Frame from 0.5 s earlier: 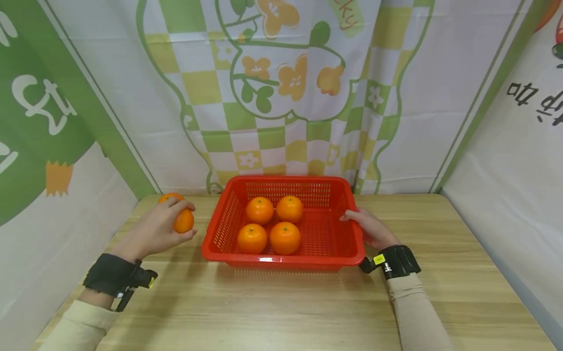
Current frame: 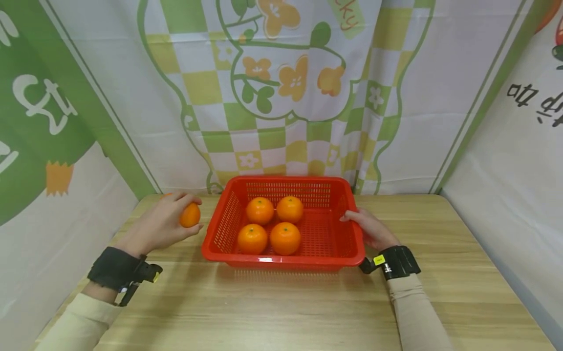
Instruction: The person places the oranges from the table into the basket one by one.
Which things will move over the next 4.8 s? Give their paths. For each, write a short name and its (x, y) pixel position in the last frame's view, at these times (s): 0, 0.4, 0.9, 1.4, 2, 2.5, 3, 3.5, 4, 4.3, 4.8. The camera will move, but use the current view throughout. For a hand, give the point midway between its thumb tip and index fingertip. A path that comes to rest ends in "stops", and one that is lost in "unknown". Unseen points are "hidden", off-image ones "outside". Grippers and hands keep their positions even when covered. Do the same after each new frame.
orange: (187, 214) (193, 214) (202, 213) (212, 212) (224, 212) (231, 213) (236, 211) (242, 206) (249, 204) (250, 202) (258, 200)
left hand: (196, 214) (201, 214) (211, 213) (220, 213) (231, 213) (238, 215) (243, 214) (248, 210) (257, 207) (256, 206) (264, 204)

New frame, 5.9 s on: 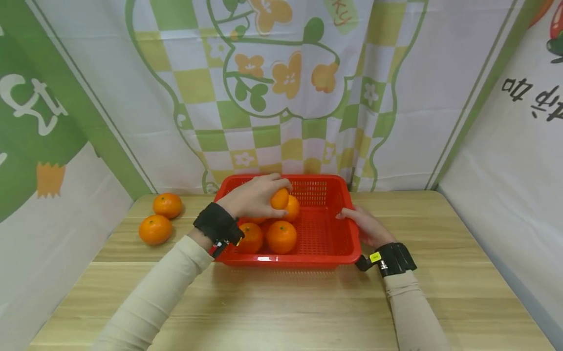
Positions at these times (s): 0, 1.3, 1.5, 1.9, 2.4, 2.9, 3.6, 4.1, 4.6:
orange: (277, 199) (308, 202) (311, 202) (316, 202) (319, 203) (323, 202) (322, 204) (320, 208) (318, 212)
left hand: (283, 203) (311, 208) (314, 207) (318, 206) (320, 208) (324, 206) (324, 208) (322, 214) (320, 218)

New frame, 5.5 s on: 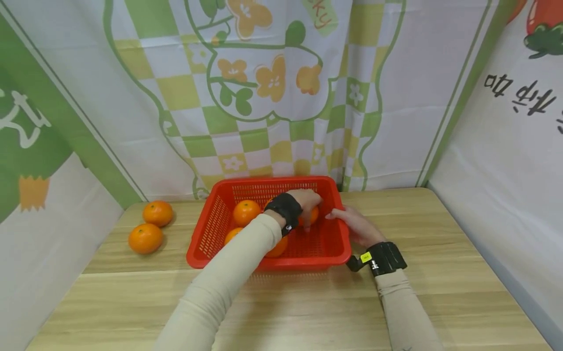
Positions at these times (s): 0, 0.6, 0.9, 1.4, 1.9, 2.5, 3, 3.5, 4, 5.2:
left hand: (306, 218) (307, 213) (306, 205) (293, 194) (275, 192) (250, 190) (215, 187) (188, 196) (168, 210) (154, 227)

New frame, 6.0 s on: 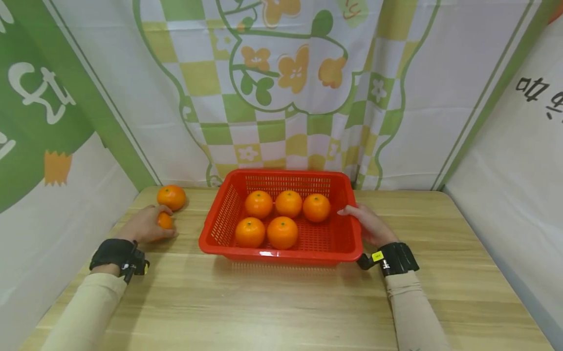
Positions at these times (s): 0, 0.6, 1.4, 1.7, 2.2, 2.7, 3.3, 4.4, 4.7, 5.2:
orange: (159, 222) (158, 222) (158, 223) (159, 224) (161, 222) (164, 218) (174, 212) (196, 200) (200, 198) (210, 196)
left hand: (170, 223) (167, 222) (167, 223) (168, 223) (171, 222) (173, 217) (183, 212) (205, 202) (211, 201) (219, 198)

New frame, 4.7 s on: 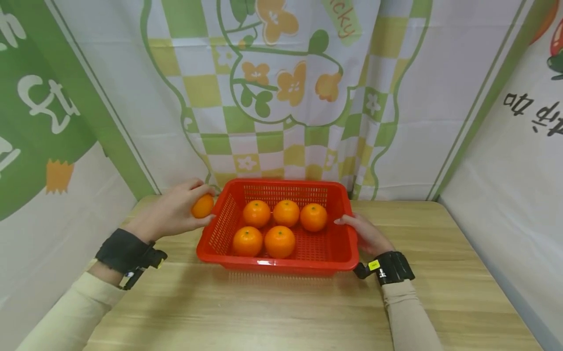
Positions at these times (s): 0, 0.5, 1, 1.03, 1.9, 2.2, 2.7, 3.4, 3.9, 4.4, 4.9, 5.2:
orange: (200, 205) (210, 203) (224, 202) (225, 202) (254, 212) (261, 213) (280, 214) (288, 212) (300, 213) (307, 217) (311, 228) (314, 231)
left hand: (210, 208) (218, 206) (232, 205) (233, 206) (259, 216) (268, 216) (285, 219) (292, 218) (304, 216) (310, 222) (313, 234) (316, 239)

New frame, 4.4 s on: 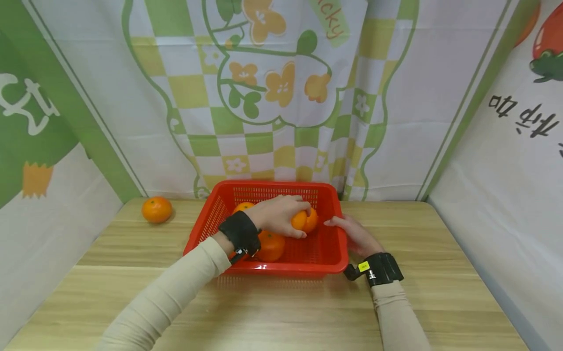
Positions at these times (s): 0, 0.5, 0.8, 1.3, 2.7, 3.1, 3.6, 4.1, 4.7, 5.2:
orange: (296, 219) (301, 230) (304, 233) (305, 240) (307, 249) (304, 249) stops
left hand: (300, 224) (303, 236) (306, 241) (306, 248) (307, 257) (308, 257) (309, 255) (305, 250) (296, 238) (279, 229)

